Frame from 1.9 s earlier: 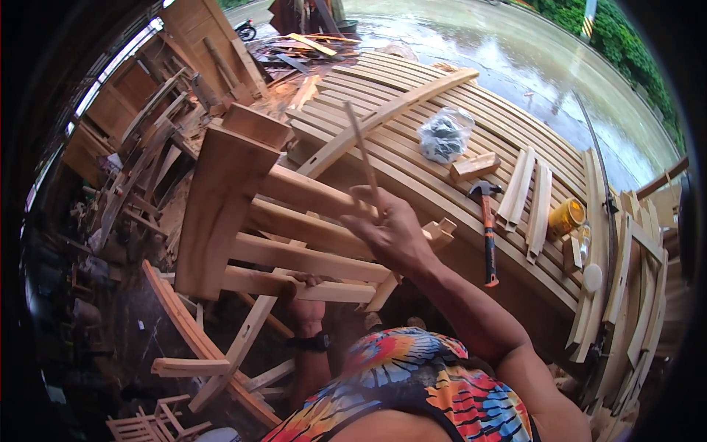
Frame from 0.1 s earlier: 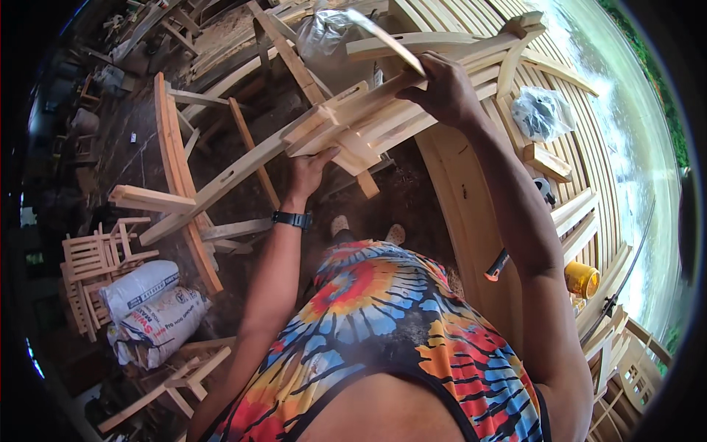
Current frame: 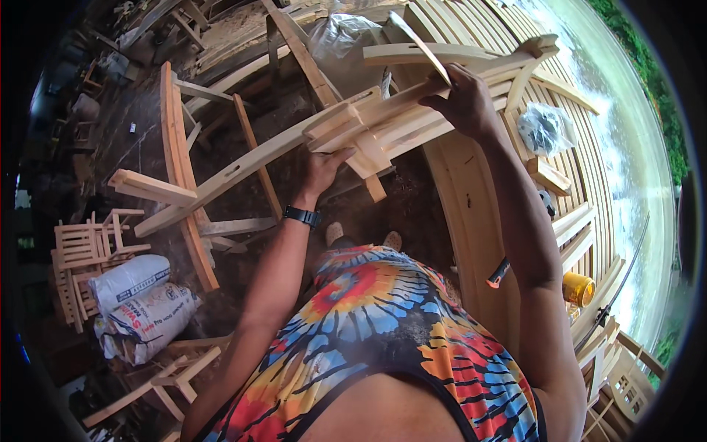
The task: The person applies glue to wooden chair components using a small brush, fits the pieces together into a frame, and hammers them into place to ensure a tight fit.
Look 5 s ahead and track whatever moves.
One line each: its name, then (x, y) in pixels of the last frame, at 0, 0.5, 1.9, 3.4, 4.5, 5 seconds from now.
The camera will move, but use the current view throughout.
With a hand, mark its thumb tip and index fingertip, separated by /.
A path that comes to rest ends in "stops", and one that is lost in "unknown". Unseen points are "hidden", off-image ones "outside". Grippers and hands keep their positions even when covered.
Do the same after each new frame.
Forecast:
flat wooden glue stick: (426, 53) (433, 47) (371, 155) (346, 196) (360, 187) (393, 167)
left hand: (352, 149)/(342, 128) (339, 114)/(332, 108) (343, 139)/(347, 102) (355, 157)/(355, 113) stops
right hand: (424, 99)/(439, 81) (427, 94)/(434, 72) (367, 201)/(382, 167) (344, 237)/(355, 205) (377, 233)/(368, 203) (406, 214)/(399, 182)

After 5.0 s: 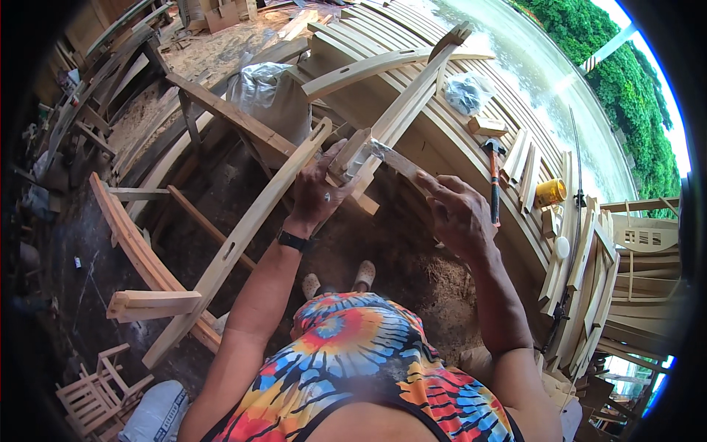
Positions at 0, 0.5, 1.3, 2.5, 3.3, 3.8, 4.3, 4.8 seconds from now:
flat wooden glue stick: (409, 169) (421, 177) (400, 182) (408, 187) (374, 246) (475, 134) (494, 43) (473, 34)
left hand: (357, 178)/(344, 143) (355, 180)/(344, 144) (355, 181)/(344, 143) (357, 181)/(345, 141) (358, 179)/(346, 140) (355, 183)/(346, 145) (339, 194)/(324, 169) (278, 229)/(254, 189)
right hand: (435, 199)/(421, 177) (446, 210)/(435, 183) (427, 219)/(416, 193) (428, 217)/(421, 193) (392, 259)/(377, 244) (478, 157)/(476, 136) (477, 46)/(478, 38) (459, 46)/(457, 39)

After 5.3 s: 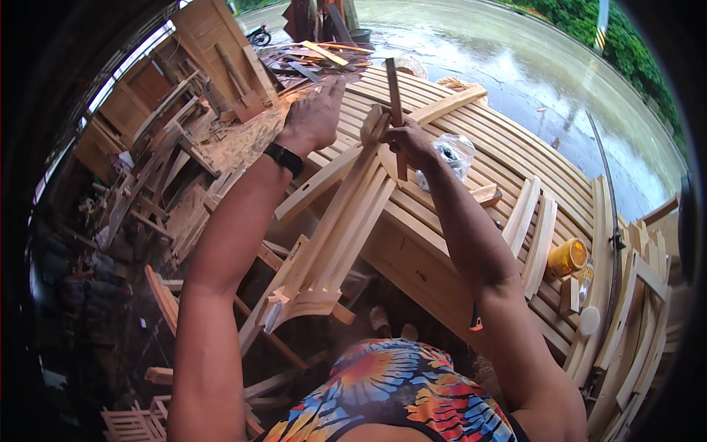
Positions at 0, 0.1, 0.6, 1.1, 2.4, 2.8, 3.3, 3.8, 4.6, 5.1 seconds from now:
flat wooden glue stick: (397, 116) (395, 113) (374, 115) (373, 114) (392, 118) (394, 117) (418, 149) (404, 146) (401, 160) (409, 144)
left hand: (323, 117)/(338, 76) (329, 111)/(346, 74) (313, 132)/(315, 118) (317, 129)/(317, 121) (332, 143)/(343, 115) (363, 173)/(359, 157) (366, 181)/(361, 170) (366, 180)/(362, 167) (362, 180)/(358, 174) (359, 184)/(351, 181)
right hand: (383, 134)/(379, 122) (377, 136)/(372, 123) (360, 134)/(356, 113) (357, 135)/(355, 107) (373, 144)/(370, 112) (375, 142)/(376, 113) (418, 173)/(422, 152) (402, 173)/(407, 152) (409, 185)/(409, 160) (420, 159)/(418, 142)

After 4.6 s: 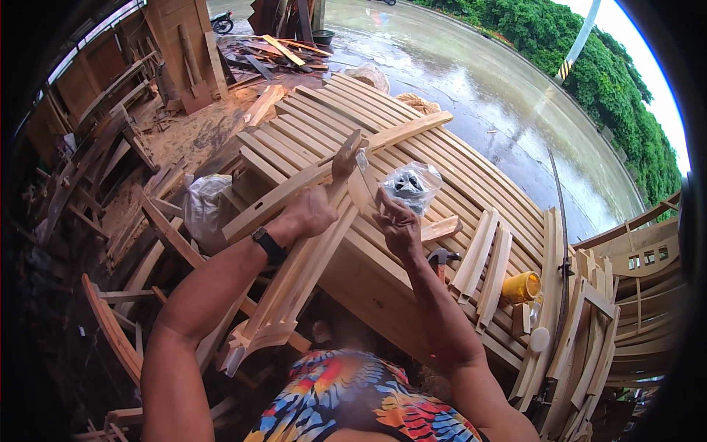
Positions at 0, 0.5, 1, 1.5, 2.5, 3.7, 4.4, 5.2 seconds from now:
flat wooden glue stick: (371, 190) (384, 175) (373, 172) (394, 177) (408, 170) (419, 158) (401, 170) (406, 184)
right hand: (377, 217)/(380, 191) (395, 193)/(393, 174) (382, 183)/(375, 171) (407, 201)/(403, 179) (426, 198)/(418, 172) (439, 175)/(429, 158) (422, 196)/(408, 176) (425, 196)/(416, 182)

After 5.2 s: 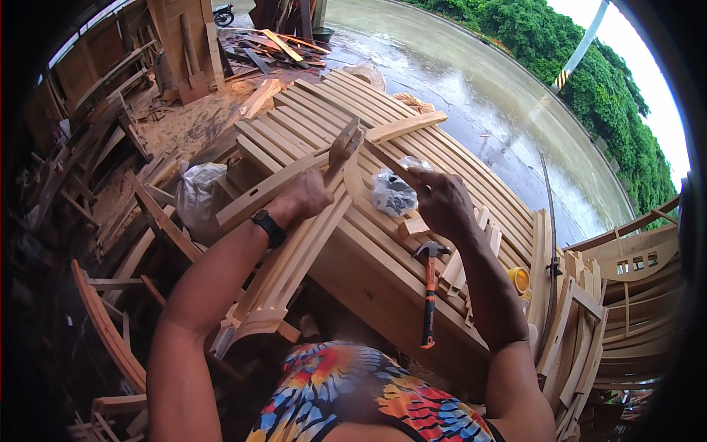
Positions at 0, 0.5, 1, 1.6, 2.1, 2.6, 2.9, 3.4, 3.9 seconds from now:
flat wooden glue stick: (402, 172) (404, 171) (395, 188) (411, 163) (402, 167) (405, 163) (397, 170) stops
right hand: (420, 185)/(412, 171) (420, 184)/(412, 175) (416, 209)/(401, 190) (429, 172)/(417, 161) (419, 184)/(408, 172) (427, 186)/(414, 168) (414, 192)/(402, 173) (416, 197)/(400, 177) (426, 187)/(405, 171)

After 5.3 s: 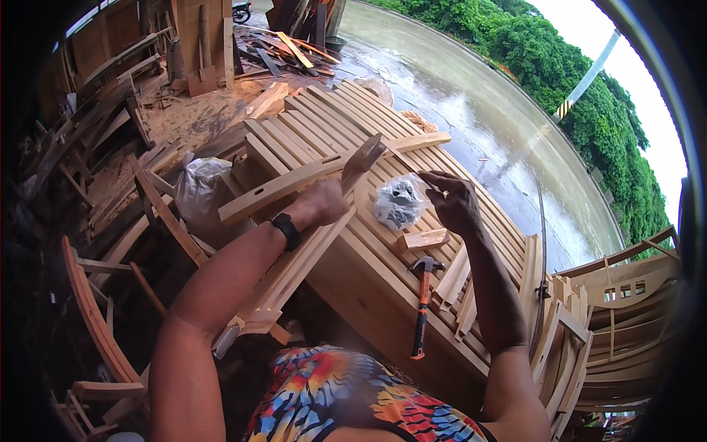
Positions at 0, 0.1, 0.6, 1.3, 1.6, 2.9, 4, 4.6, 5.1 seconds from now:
flat wooden glue stick: (420, 172) (419, 172) (431, 169) (432, 162) (435, 173) (424, 180) (391, 210) (425, 180) (409, 188)
right hand: (430, 192)/(422, 174) (429, 192)/(420, 173) (446, 179)/(427, 168) (444, 175)/(427, 162) (443, 187)/(433, 169) (436, 198)/(423, 182) (404, 223)/(390, 212) (432, 201)/(426, 181) (422, 209)/(411, 188)

